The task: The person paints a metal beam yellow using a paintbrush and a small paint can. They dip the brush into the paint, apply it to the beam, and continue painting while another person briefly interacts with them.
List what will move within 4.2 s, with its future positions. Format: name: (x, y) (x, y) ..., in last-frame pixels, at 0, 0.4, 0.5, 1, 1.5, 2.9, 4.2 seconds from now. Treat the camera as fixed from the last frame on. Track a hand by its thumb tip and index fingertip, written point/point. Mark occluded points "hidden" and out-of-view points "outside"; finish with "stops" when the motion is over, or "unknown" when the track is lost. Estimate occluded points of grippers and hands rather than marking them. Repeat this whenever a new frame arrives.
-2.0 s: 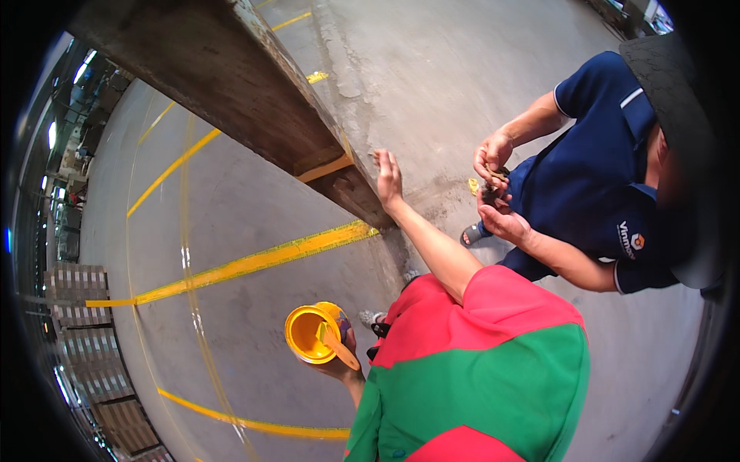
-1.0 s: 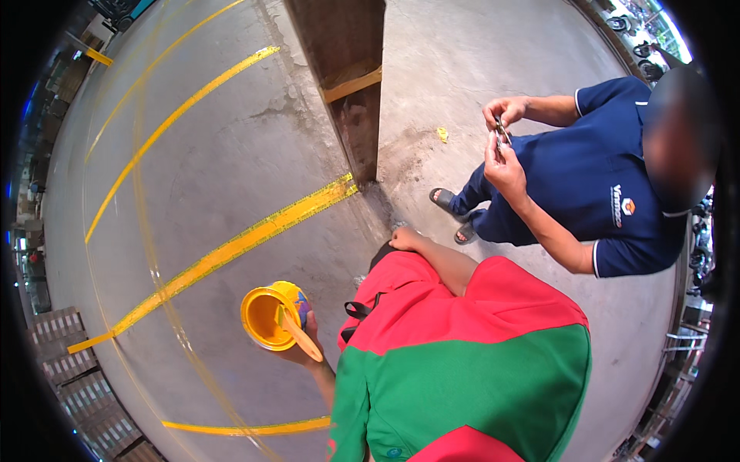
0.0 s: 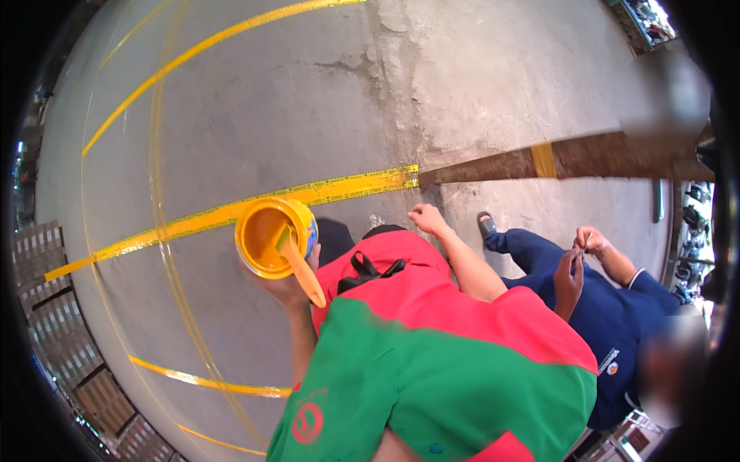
small yellow paint can: (276, 237) (269, 89) (276, 59) (499, 47) (590, 82) (659, 204) (675, 221)
wooden-handled paintbrush: (298, 264) (282, 116) (280, 89) (487, 52) (578, 77) (653, 187) (673, 204)
left hand: (316, 241)/(244, 231) (300, 110)/(244, 82) (305, 81)/(271, 50) (499, 71)/(496, 38) (582, 90)/(591, 74) (648, 192)/(666, 208) (671, 199)/(678, 234)
right hand: (409, 213)/(412, 212) (417, 182)/(416, 187) (412, 187)/(413, 192) (454, 226)/(450, 232) (539, 197)/(535, 201) (563, 216)/(557, 217) (583, 176)/(580, 177)

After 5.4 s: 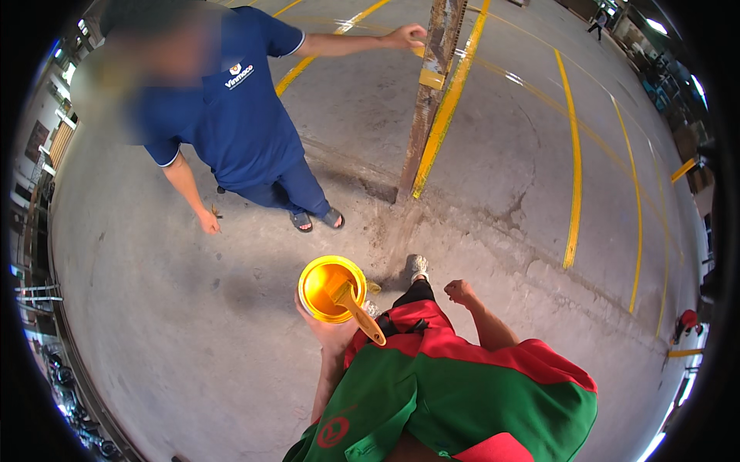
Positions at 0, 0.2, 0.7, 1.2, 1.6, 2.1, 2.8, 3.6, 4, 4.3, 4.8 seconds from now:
small yellow paint can: (332, 289) (332, 290) (331, 293) (332, 290) (334, 284) (342, 279) (348, 275) (390, 438) (421, 420) (427, 415) (433, 408)
wooden-handled paintbrush: (357, 311) (359, 313) (358, 320) (359, 316) (360, 311) (369, 307) (375, 306) (404, 460) (436, 447) (437, 442) (442, 437)
strip of yellowish masking tape: (430, 76) (430, 76) (430, 76) (430, 76) (430, 76) (430, 76) (430, 76) (512, 417) (526, 406) (515, 410) (515, 411)
left hand: (364, 307)/(301, 283) (364, 308)/(302, 282) (363, 314)/(300, 284) (365, 311)/(301, 283) (367, 304)/(306, 278) (380, 305)/(317, 271) (379, 299)/(312, 263) (397, 445)/(367, 434) (428, 435)/(405, 403) (435, 431)/(413, 394) (441, 421)/(421, 383)
right hand: (445, 288)/(446, 289) (442, 286)/(442, 286) (433, 284)/(433, 284) (439, 290)/(440, 291) (417, 270)/(416, 261) (427, 253)/(423, 248) (589, 143)/(579, 134) (514, 422)/(515, 404) (532, 393)/(529, 394) (531, 393)/(524, 396) (537, 388)/(531, 383)

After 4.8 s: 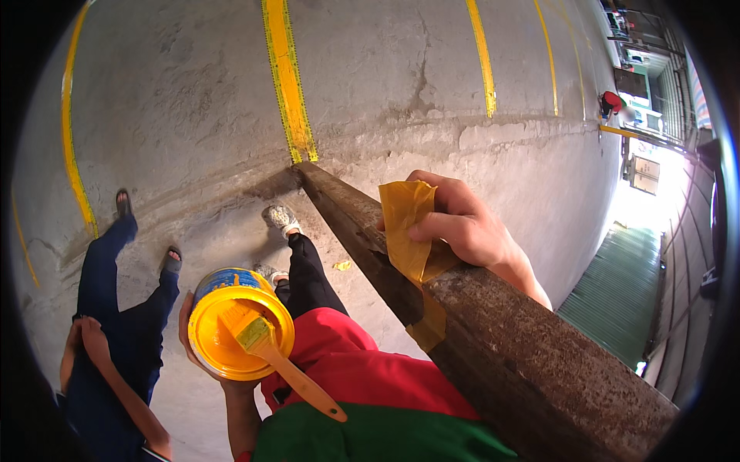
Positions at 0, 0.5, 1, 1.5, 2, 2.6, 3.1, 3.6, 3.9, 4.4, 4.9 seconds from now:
small yellow paint can: (239, 326) (235, 320) (227, 311) (227, 316) (215, 333) (211, 375) (211, 361) (209, 366) (210, 349) (223, 356) (337, 315)
wooden-handled paintbrush: (284, 365) (281, 358) (276, 355) (275, 358) (269, 372) (267, 406) (262, 388) (259, 388) (261, 370) (276, 380) (410, 362)
strip of yellowish masking tape: (416, 260) (419, 252) (419, 236) (402, 232) outside stops
left hand: (276, 335)/(187, 303) (268, 327)/(182, 296) (262, 320)/(173, 285) (261, 325)/(165, 290) (264, 344)/(161, 325) (257, 378)/(163, 373) (256, 359)/(167, 366) (257, 358)/(169, 373) (257, 333)/(171, 357) (274, 349)/(173, 373) (401, 298)/(343, 298)
right hand: (410, 225)/(400, 211) (419, 205)/(408, 190) (428, 178)/(409, 161) (395, 186)/(386, 190) (439, 172)/(417, 190) (441, 100)/(444, 87) (406, 149)/(391, 144) (353, 176)/(349, 162) (349, 174)/(345, 162) (398, 175)/(391, 160) (437, 81)/(426, 25)

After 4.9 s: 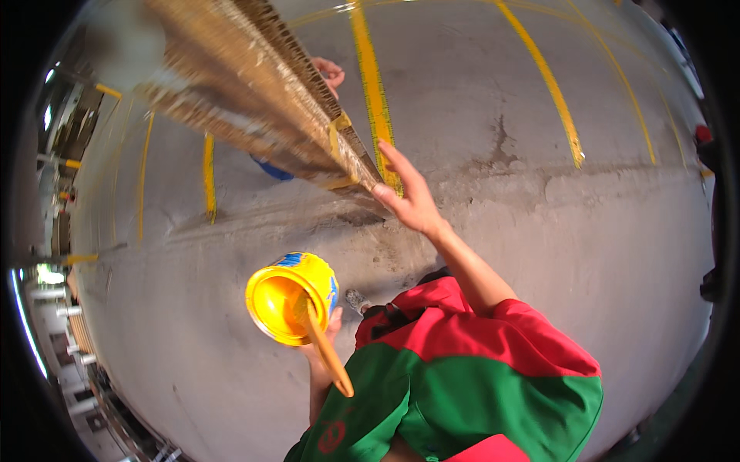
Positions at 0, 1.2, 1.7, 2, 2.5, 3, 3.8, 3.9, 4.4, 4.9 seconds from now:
small yellow paint can: (291, 299) (342, 309) (338, 308) (333, 327) (351, 322) (351, 300) (348, 300) (350, 301) (355, 302) (361, 299)
wooden-handled paintbrush: (323, 344) (387, 348) (385, 353) (384, 377) (405, 373) (406, 354) (402, 356) (402, 356) (407, 355) (414, 346)
left hand: (334, 311)/(294, 292) (391, 302)/(327, 301) (388, 302)/(325, 303) (382, 319)/(327, 325) (401, 314)/(341, 323) (406, 291)/(342, 295) (402, 293)/(342, 295) (404, 293)/(345, 295) (408, 293)/(348, 294) (415, 287)/(346, 292)
right hand: (374, 191)/(381, 147) (330, 212)/(323, 141) (328, 211)/(318, 150) (332, 199)/(315, 142) (328, 185)/(320, 169) (319, 180)/(315, 163) (332, 190)/(314, 152) (330, 184)/(312, 144) (327, 165)/(308, 120) (324, 130)/(314, 114)

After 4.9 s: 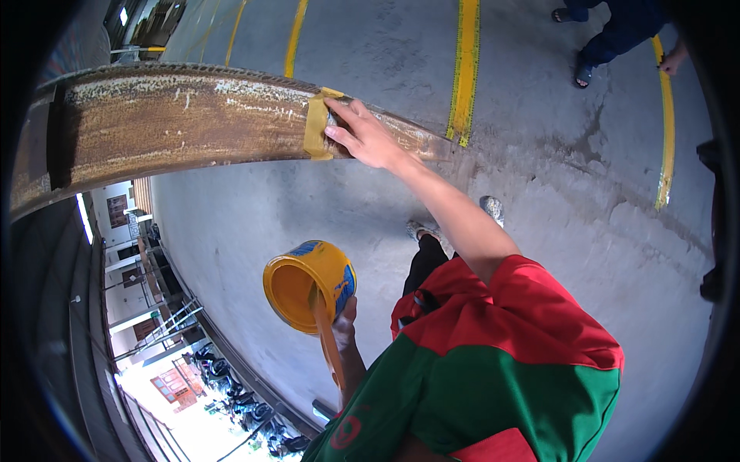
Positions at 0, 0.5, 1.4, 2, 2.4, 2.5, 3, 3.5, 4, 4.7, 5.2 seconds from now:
small yellow paint can: (309, 288) (310, 287) (401, 322) (476, 346) (464, 264) (461, 239) (457, 186) (456, 180) (459, 190) (453, 180) (455, 165)
wooden-handled paintbrush: (328, 337) (331, 337) (440, 342) (511, 351) (506, 272) (498, 245) (477, 186) (476, 179) (476, 189) (473, 178) (468, 163)
left hand: (349, 298)/(307, 275) (352, 296)/(306, 276) (440, 322)/(385, 326) (510, 331)/(449, 361) (499, 253)/(452, 281) (492, 229)/(450, 253) (481, 178)/(446, 198) (479, 173)/(448, 190) (481, 180)/(450, 199) (477, 170)/(440, 191) (474, 159)/(437, 180)
right hand: (327, 130)/(331, 102) (340, 122)/(330, 98) (406, 135)/(361, 98) (329, 90)/(329, 72) (321, 98)/(314, 88) (320, 103)/(311, 91) (329, 145)/(303, 143) (339, 143)/(313, 147) (325, 151)/(289, 152) (459, 159)/(439, 164) (476, 163)/(465, 167)

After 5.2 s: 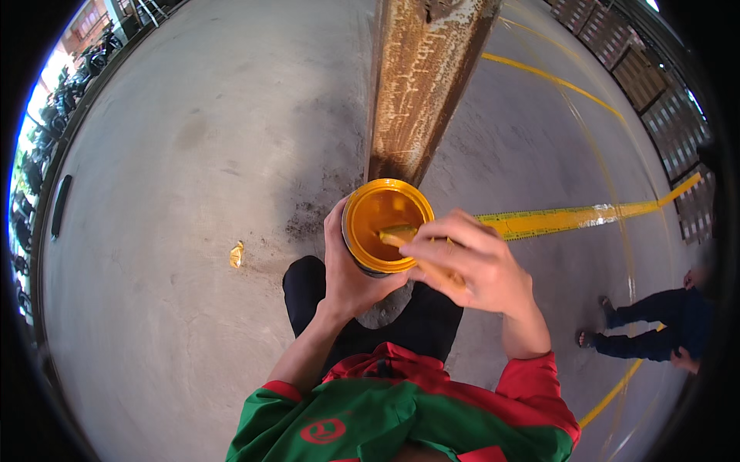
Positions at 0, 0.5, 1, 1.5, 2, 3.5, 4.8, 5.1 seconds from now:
small yellow paint can: (387, 228) (414, 217) (632, 54) hidden hidden hidden (280, 217) (282, 248)
wooden-handled paintbrush: (419, 248) (475, 196) hidden hidden hidden hidden outside outside
left hand: (409, 263)/(347, 199) (431, 259)/(377, 179) unknown
right hand: (421, 268)/(409, 243) (482, 198)/(489, 188) unknown

